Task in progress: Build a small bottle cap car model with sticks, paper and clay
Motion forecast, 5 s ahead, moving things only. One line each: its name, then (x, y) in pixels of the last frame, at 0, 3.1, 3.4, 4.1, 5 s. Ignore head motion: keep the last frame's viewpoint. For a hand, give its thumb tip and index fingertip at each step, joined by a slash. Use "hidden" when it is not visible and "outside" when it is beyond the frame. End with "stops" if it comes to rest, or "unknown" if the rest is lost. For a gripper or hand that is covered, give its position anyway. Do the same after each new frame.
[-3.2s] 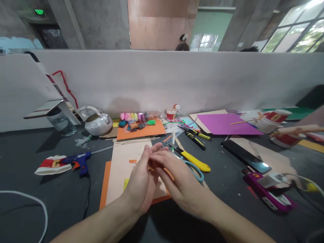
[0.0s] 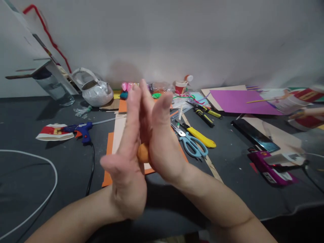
orange clay lump: (143, 153) (98, 148) (125, 126) (141, 99) (139, 111)
right hand: (159, 95)/(141, 81) (102, 158)/(102, 147) (132, 122)/(131, 134) (156, 97)/(157, 97) (142, 109)/(141, 107)

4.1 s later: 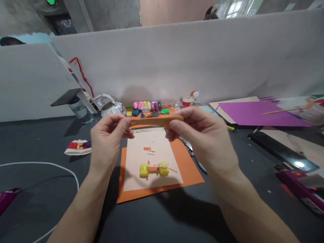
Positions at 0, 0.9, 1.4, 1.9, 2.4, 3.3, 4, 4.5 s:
orange clay lump: (154, 122) (153, 131) (142, 133) (158, 128) (146, 126) (152, 129) (139, 128) (151, 145)
left hand: (133, 117)/(130, 120) (146, 127)/(145, 126) (143, 122)/(146, 117) (151, 129)/(150, 127) (145, 121)/(150, 119) (148, 128)/(145, 125) (142, 124)/(139, 114) (134, 124)/(158, 116)
right hand: (167, 121)/(168, 121) (155, 129)/(154, 128) (147, 135)/(139, 121) (154, 130)/(158, 128) (148, 133)/(146, 134) (156, 129)/(157, 127) (153, 138)/(143, 119) (141, 143)/(139, 115)

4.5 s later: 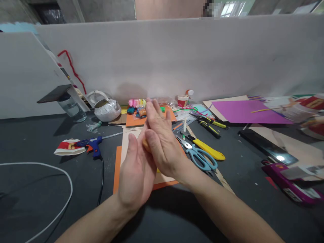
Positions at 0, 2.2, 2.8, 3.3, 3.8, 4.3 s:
orange clay lump: (145, 144) hidden hidden (139, 162) (150, 150) (144, 134)
right hand: (134, 142)/(132, 114) (134, 146)/(133, 108) (129, 144)/(133, 107) (140, 136)/(147, 105) (170, 109)/(157, 109) (149, 142)/(144, 130)

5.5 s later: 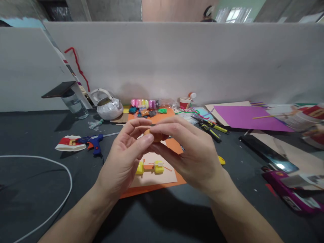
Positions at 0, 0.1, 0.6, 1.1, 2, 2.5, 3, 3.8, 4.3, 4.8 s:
orange clay lump: (149, 134) (151, 135) (152, 136) (151, 137) (214, 106) hidden hidden hidden (193, 110) (194, 115)
small orange clay ball: hidden hidden hidden hidden (144, 125) hidden hidden hidden (161, 144) (122, 161)
left hand: (153, 132)/(152, 124) (151, 130)/(153, 124) (155, 131)/(152, 130) (154, 133)/(153, 132) (139, 123)/(143, 123) (154, 140)/(166, 133) (141, 136)/(161, 127) (140, 133)/(172, 130) (160, 135)/(165, 131) (129, 162)/(127, 156)
right hand: (153, 140)/(150, 135) (153, 139)/(151, 137) (155, 142)/(155, 141) (154, 141)/(153, 143) (224, 96)/(221, 97) (157, 126)/(155, 125) (163, 127)/(161, 118) (163, 129)/(154, 125) (200, 101)/(193, 100) (191, 103)/(194, 107)

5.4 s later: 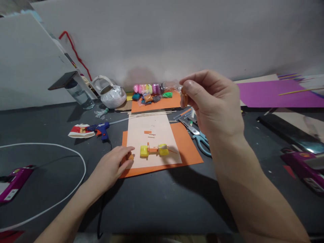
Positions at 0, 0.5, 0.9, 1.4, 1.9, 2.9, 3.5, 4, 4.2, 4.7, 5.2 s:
orange clay lump: (184, 98) (180, 100) (161, 115) (147, 122) (149, 117) (149, 118) (147, 116) (146, 114) (145, 117) (145, 114) (145, 119)
left hand: (130, 158)/(134, 152) (132, 162)/(135, 154) (120, 131)/(123, 122) (149, 117)/(157, 109) (150, 118)/(149, 116) (147, 113)/(151, 112) (150, 118)/(146, 115) (144, 112)/(141, 114) (147, 113)/(149, 114) (148, 115)/(146, 112) (147, 116)/(144, 117)
right hand: (181, 83)/(181, 85) (177, 87)/(175, 86) (157, 104)/(146, 104) (147, 113)/(136, 102) (148, 117)/(148, 119) (146, 117)/(142, 116) (150, 117)/(148, 116) (152, 109)/(151, 113) (149, 115)/(140, 115) (147, 116)/(146, 114) (148, 117)/(147, 118)

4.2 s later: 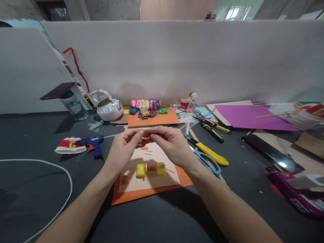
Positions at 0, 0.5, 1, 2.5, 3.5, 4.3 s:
left hand: (148, 133)/(149, 133) (149, 135)/(146, 131) (148, 135)/(144, 135) (145, 133)/(143, 134) (148, 133)/(145, 133) (148, 133)/(143, 137)
right hand: (150, 135)/(141, 135) (147, 135)/(146, 133) (148, 136)/(147, 137) (150, 133)/(150, 134) (146, 136)/(144, 136) (147, 137)/(146, 137)

